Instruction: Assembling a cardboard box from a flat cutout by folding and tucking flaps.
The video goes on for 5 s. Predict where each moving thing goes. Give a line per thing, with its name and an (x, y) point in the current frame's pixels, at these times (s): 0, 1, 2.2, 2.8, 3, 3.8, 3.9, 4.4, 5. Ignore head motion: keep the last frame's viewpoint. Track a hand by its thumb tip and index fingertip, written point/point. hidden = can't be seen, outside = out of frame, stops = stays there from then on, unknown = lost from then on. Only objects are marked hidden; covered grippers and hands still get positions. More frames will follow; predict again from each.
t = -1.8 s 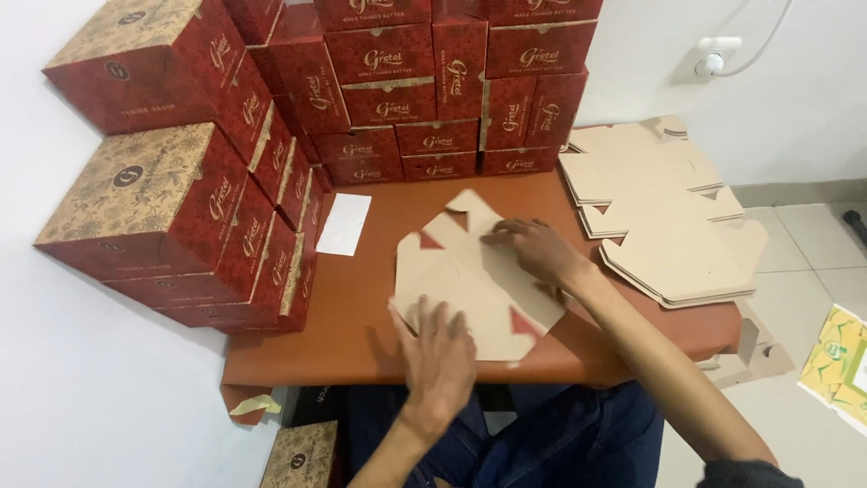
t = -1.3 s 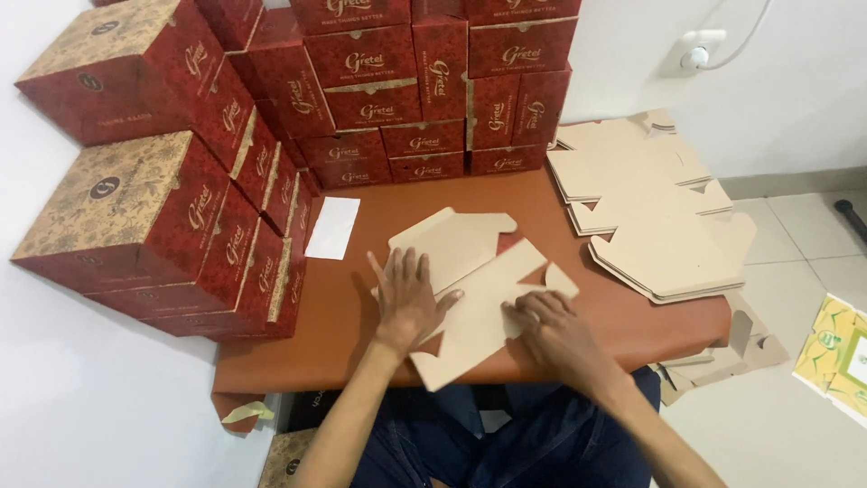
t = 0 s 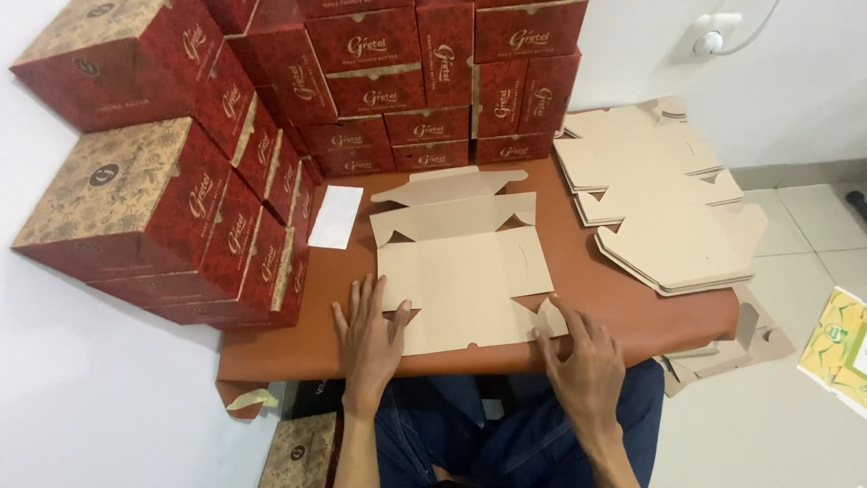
left hand: (407, 306)/(385, 277) (407, 360)/(374, 329) (428, 355)/(407, 317) (468, 388)/(448, 313) (455, 372)/(447, 317) (474, 320)/(471, 277) (475, 322)/(472, 280) (471, 305)/(463, 281) (463, 349)/(465, 314)
right hand: (540, 330)/(556, 299) (495, 340)/(489, 328) (523, 352)/(527, 320) (503, 379)/(505, 301) (506, 369)/(503, 307) (478, 314)/(479, 275) (476, 316)/(482, 278) (474, 326)/(483, 280) (527, 326)/(522, 321)

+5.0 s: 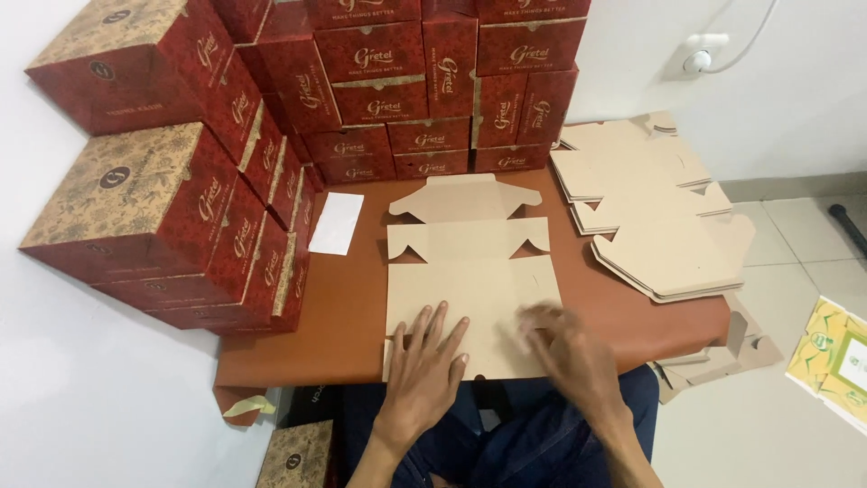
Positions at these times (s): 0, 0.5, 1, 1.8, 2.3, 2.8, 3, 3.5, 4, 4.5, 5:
red and tan foldable cardboard box: (471, 285) (463, 287) (464, 283) (464, 283) (469, 282) (468, 282) (468, 284) (460, 279) (492, 251) (489, 252) (478, 247)
left hand: (465, 354)/(466, 319) (463, 353)/(467, 319) (453, 344)/(459, 313) (401, 261)/(401, 247) (453, 310)/(455, 283) (467, 334)/(446, 280) (431, 322)/(423, 286) (399, 288)/(394, 261) (438, 222)/(438, 198) (405, 347)/(410, 290) (426, 285)/(432, 282)
right hand: (528, 331)/(522, 326) (502, 292)/(499, 265) (485, 312)/(479, 280) (482, 306)/(476, 280) (483, 308)/(476, 281) (497, 292)/(489, 280) (543, 226)/(548, 198) (565, 235)/(564, 225) (590, 312)/(589, 287) (560, 291)/(565, 260) (487, 267)/(476, 259)

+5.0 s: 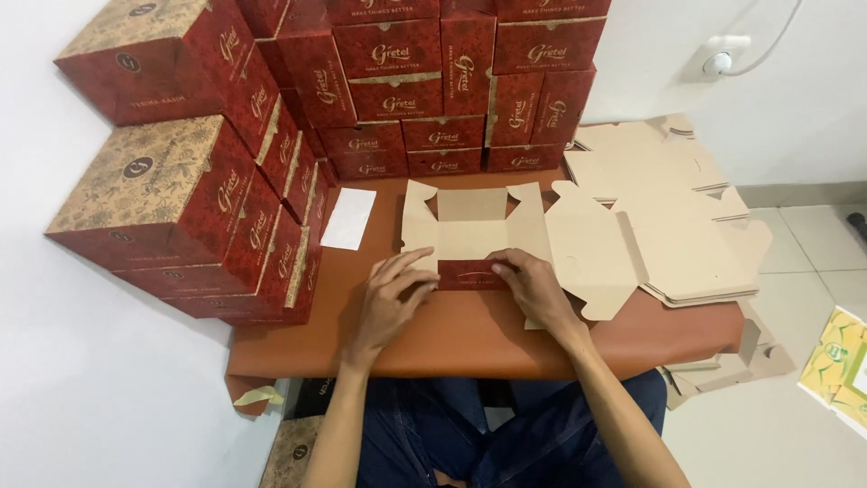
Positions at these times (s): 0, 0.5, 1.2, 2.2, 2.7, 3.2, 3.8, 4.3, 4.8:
red and tan foldable cardboard box: (488, 247) (489, 245) (488, 245) (476, 232) (479, 233) (474, 233) (470, 247) (486, 275) (479, 269)
left hand: (434, 282)/(440, 280) (458, 275)/(465, 254) (453, 279)/(458, 259) (454, 282)/(460, 256) (458, 281)/(462, 259) (458, 282)/(461, 268) (494, 320)/(493, 283) (409, 293)/(439, 273) (466, 314)/(468, 311)
right hand: (495, 267)/(485, 258) (494, 266)/(483, 259) (551, 336)/(539, 278) (483, 268)/(486, 268) (490, 275)/(496, 269) (484, 273)/(487, 264) (496, 280)/(499, 276) (543, 251)/(530, 242) (492, 214)/(481, 212)

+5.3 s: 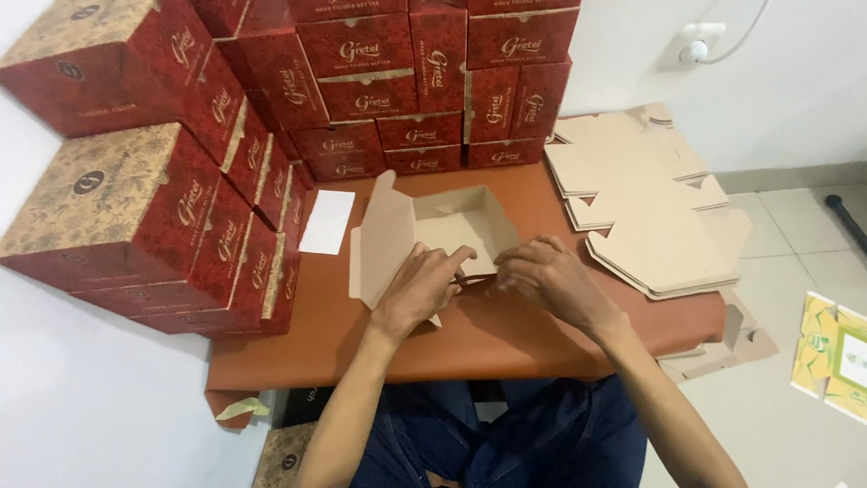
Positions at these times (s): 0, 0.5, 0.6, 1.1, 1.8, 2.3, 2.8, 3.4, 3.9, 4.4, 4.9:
red and tan foldable cardboard box: (447, 241) (454, 240) (454, 239) (453, 241) (454, 237) (456, 237) (455, 236) (468, 271) (467, 271) (468, 266) (473, 279)
left hand: (453, 290)/(464, 272) (457, 277)/(468, 239) (418, 272)/(454, 253) (432, 296)/(434, 291) (449, 276)/(447, 270) (457, 275)/(455, 269) (458, 282)/(458, 275) (406, 281)/(425, 288) (370, 223)/(366, 219) (386, 245)/(389, 216) (418, 297)/(419, 239)
right hand: (505, 285)/(503, 279) (480, 272)/(482, 252) (482, 272)/(487, 261) (474, 291)/(485, 274) (474, 281)/(479, 265) (471, 281)/(477, 270) (471, 266)/(479, 263) (508, 266)/(520, 266) (522, 193)/(526, 187) (528, 245)/(530, 204) (522, 276)/(515, 229)

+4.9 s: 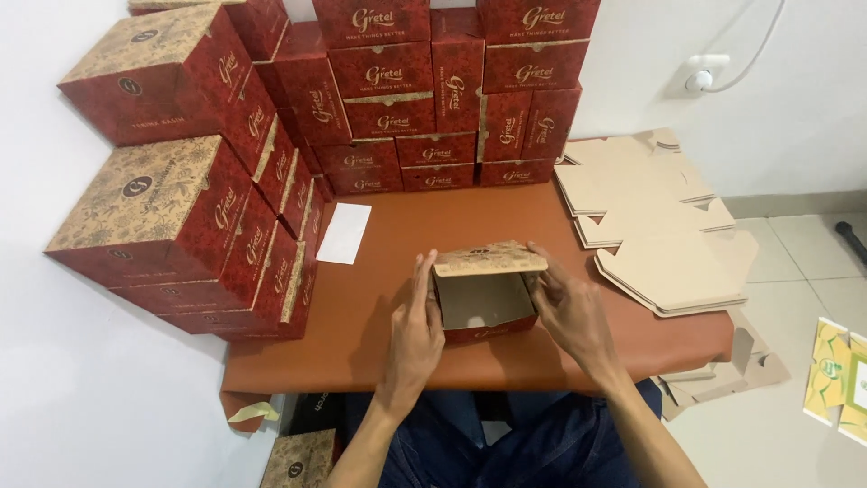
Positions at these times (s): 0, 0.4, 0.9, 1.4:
left hand: (432, 304)/(435, 248) (435, 319)/(444, 269) (458, 331)/(445, 279) (450, 319)/(444, 283)
right hand: (533, 287)/(527, 242) (541, 304)/(528, 263) (544, 325)/(521, 269) (516, 314)/(507, 281)

